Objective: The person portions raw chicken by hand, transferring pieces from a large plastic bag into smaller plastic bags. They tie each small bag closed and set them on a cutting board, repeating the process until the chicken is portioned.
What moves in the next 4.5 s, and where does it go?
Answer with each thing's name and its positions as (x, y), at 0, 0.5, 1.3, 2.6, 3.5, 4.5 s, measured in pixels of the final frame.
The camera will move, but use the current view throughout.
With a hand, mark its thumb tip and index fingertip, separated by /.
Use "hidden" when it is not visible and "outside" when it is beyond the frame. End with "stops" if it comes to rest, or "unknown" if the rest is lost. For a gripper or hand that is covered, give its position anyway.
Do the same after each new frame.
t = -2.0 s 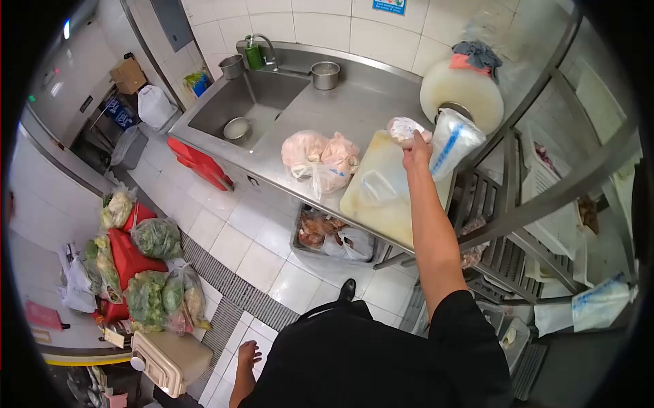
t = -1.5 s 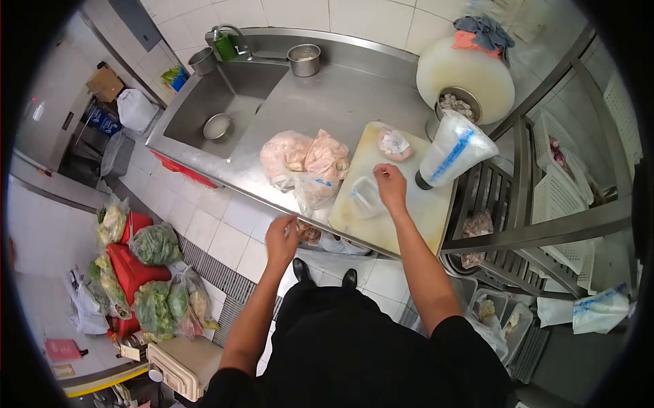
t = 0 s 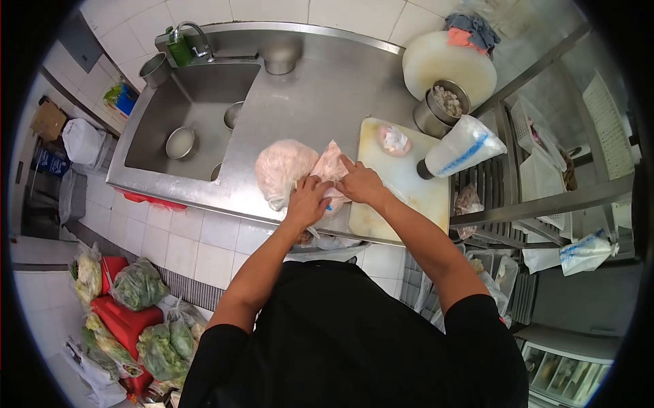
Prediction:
small clear plastic portion bag: (385, 198) (385, 198) (385, 198) (368, 213) stops
left hand: (330, 199)/(329, 181) (330, 199)/(329, 189) (331, 221)/(332, 203) (355, 217)/(357, 199) (359, 226)/(359, 202) (357, 226)/(354, 201)
right hand: (335, 187)/(346, 188) (342, 163)/(344, 163) (345, 148)/(345, 140) (376, 185)/(371, 176) (333, 183)/(329, 176) (344, 175)/(338, 166)

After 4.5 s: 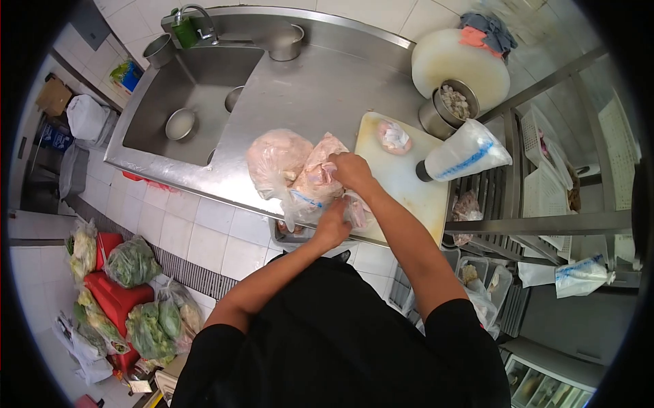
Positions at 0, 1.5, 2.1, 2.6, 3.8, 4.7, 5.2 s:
small clear plastic portion bag: (357, 212) (348, 217) (359, 212) (354, 210) (371, 210) (363, 199) (367, 199)
right hand: (337, 170)/(332, 160) (309, 176)/(311, 161) (360, 211)/(356, 201) (334, 164)/(333, 157) (344, 176)/(343, 175) (335, 147)/(337, 146) (358, 209)/(367, 207)

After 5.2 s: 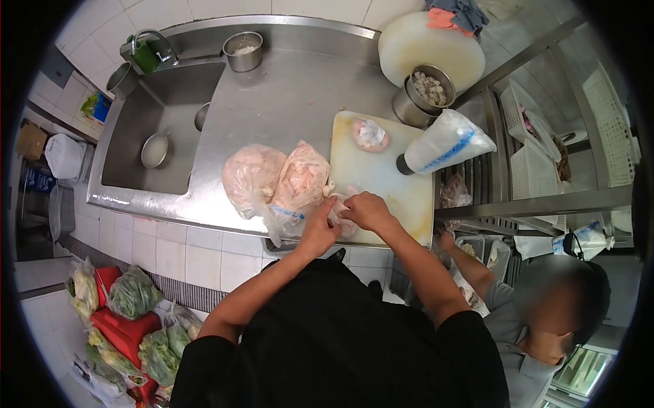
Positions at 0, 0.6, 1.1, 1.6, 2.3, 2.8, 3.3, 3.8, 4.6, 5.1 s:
small clear plastic portion bag: (344, 216) (341, 222) (342, 219) (338, 224) (342, 217) (340, 220) (344, 211) (357, 204) (382, 183) (378, 190)
left hand: (337, 226)/(333, 197) (331, 229)/(326, 199) (331, 231)/(328, 202) (328, 232)/(327, 204) (338, 227)/(332, 197) (333, 229)/(328, 199) (334, 227)/(330, 199) (355, 220)/(351, 189) (374, 161)/(368, 156) (370, 169)/(367, 164)
right hand: (341, 217)/(350, 214) (299, 169)/(303, 158) (305, 159)/(306, 155) (295, 157)/(302, 148) (339, 219)/(336, 214) (300, 178)/(293, 168) (327, 172)/(322, 171) (365, 212)/(374, 206) (400, 184)/(401, 185) (403, 196)/(403, 195)

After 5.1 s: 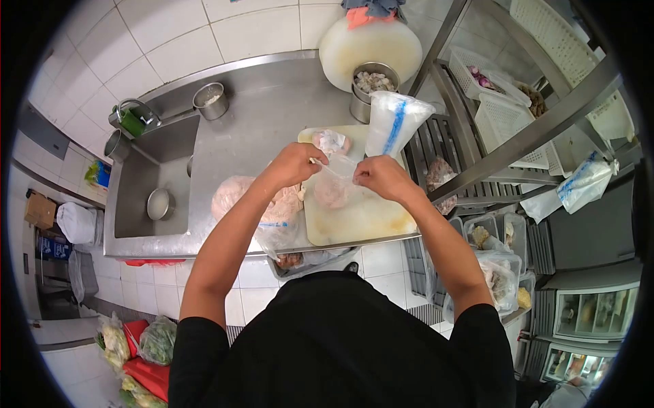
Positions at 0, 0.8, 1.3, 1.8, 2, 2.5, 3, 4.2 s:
small clear plastic portion bag: (334, 185) (331, 186) (342, 185) (341, 194) (332, 186) (341, 198) (337, 179) (326, 202)
left hand: (321, 168)/(319, 164) (340, 188)/(330, 170) (347, 183)/(343, 181) (340, 181)/(340, 177) (333, 177)/(338, 176) (349, 180)/(349, 181) (326, 158)/(332, 159) (324, 199)/(324, 197)
right hand: (359, 183)/(360, 182) (331, 178)/(330, 175) (346, 162)/(343, 158) (354, 180)/(356, 177) (358, 185)/(365, 183) (362, 180)/(364, 175) (321, 179)/(319, 177) (330, 205)/(330, 207)

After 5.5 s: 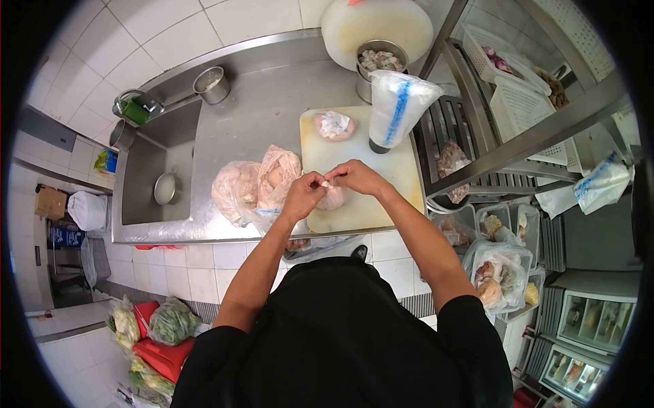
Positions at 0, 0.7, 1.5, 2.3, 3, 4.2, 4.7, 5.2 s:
small clear plastic portion bag: (330, 196) (332, 198) (332, 206) (327, 214) stops
left hand: (325, 188)/(324, 186) (323, 183)/(324, 181) (327, 190)/(328, 186) (320, 203)/(325, 197) (329, 204)/(327, 196) (327, 207)/(326, 201) stops
right hand: (332, 183)/(326, 179) (328, 185)/(329, 182) (339, 190)/(332, 186) (329, 202)/(329, 204) (341, 180)/(342, 186) (334, 208)/(337, 206) (334, 201)/(337, 202) (332, 203)/(336, 205)

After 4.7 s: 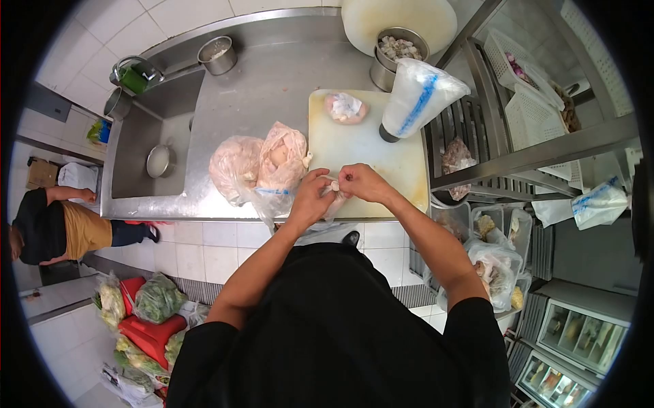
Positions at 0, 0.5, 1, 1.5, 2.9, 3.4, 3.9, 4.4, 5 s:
small clear plastic portion bag: (335, 197) (334, 197) (338, 188) (343, 186) (332, 179) (339, 181) (348, 180) stops
left hand: (332, 193)/(331, 185) (330, 192)/(331, 184) (328, 177)/(330, 169) (337, 181)/(339, 170) (320, 162)/(318, 160) (335, 162)/(334, 143) (352, 171)/(341, 163) (344, 165)/(348, 160) (348, 151)/(353, 151)
right hand: (341, 186)/(344, 188) (339, 189)/(342, 191) (342, 188)/(345, 173) (342, 187)/(344, 172) (339, 190)/(342, 172) (339, 167)/(345, 169) (342, 154)/(353, 160) (365, 151)/(367, 148) (357, 157)/(361, 153)

